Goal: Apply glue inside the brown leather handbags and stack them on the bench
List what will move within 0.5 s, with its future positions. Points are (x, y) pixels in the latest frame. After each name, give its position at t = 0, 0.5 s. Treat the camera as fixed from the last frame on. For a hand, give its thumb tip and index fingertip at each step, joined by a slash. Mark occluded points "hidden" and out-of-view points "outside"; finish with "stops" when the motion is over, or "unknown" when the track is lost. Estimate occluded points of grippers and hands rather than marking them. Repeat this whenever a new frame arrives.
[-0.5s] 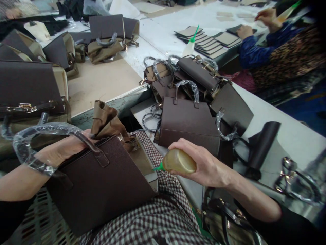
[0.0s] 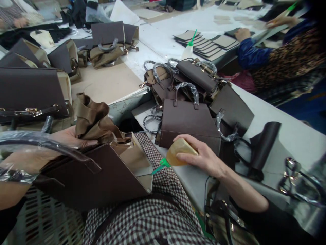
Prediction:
glue bottle with green nozzle: (179, 152) (169, 147)
right hand: (176, 154)/(175, 143) (166, 158)/(170, 137)

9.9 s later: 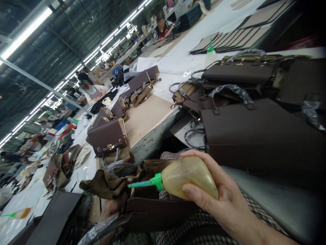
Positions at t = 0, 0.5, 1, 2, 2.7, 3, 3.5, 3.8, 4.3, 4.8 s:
glue bottle with green nozzle: (186, 178) (232, 193) (292, 214) (222, 174) (217, 178) (235, 175) (205, 184) (191, 170) (184, 165) (218, 164)
brown leather handbag: hidden hidden hidden (163, 181) (165, 180) (152, 192) (152, 186) (155, 181) (161, 189) (163, 188)

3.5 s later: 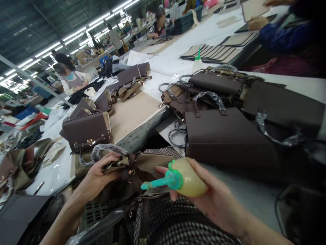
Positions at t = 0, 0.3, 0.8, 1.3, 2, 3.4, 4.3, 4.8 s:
glue bottle with green nozzle: (186, 178) (174, 165) (169, 161) (197, 160) (171, 160) (171, 160) (185, 163) (171, 171)
brown leather handbag: (135, 182) (139, 177) (144, 184) (146, 183) (144, 193) (138, 207) (139, 206) (137, 204)
left hand: (118, 170)/(120, 164) (133, 164)/(135, 160) (150, 175)/(147, 163) (139, 172)/(146, 170) (145, 183)/(156, 182) (121, 168)/(119, 161) stops
right hand: (189, 160)/(170, 166) (175, 150)/(159, 158) (174, 146)/(159, 149) (200, 149)/(188, 150) (176, 143)/(165, 147) (166, 172)/(170, 144) (178, 173)/(185, 148) (171, 184)/(174, 156)

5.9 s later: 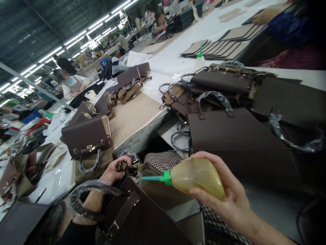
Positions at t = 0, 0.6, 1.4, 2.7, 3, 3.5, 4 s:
glue bottle with green nozzle: (196, 177) (210, 180) (192, 171) (217, 187) (218, 188) (223, 166) (206, 170)
brown leather handbag: (145, 214) (144, 215) (150, 220) (150, 218) (148, 218) (140, 199) (143, 194)
left hand: (128, 174)/(128, 166) (127, 176)/(127, 167) (136, 172)/(137, 162) (143, 169)/(144, 162) (144, 170)/(144, 164) (136, 170)/(139, 167) (137, 174)/(141, 171)
right hand: (190, 187)/(196, 159) (205, 189)/(212, 159) (188, 183)/(187, 154) (213, 198)/(205, 173) (215, 201)/(205, 176) (222, 167)/(215, 155) (200, 176)/(202, 158)

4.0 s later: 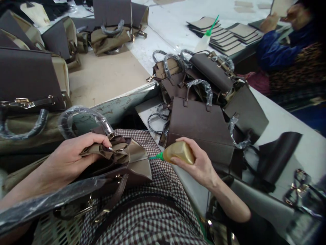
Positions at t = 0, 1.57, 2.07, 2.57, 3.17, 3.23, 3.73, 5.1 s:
glue bottle with green nozzle: (178, 153) (181, 169) (179, 172) (177, 177) (185, 211) (185, 203) (181, 177) (196, 182)
brown leather handbag: (104, 174) (106, 205) hidden hidden (104, 216) (104, 215) (107, 209) (128, 164)
left hand: (101, 150)/(107, 147) (86, 233)/(104, 219) unknown
right hand: (172, 157)/(177, 142) (176, 173)/(178, 158) (174, 171)/(174, 164) (173, 174)/(173, 172) (182, 206)/(173, 197) (182, 201)/(175, 192) (176, 175)/(178, 169) (197, 177)/(188, 173)

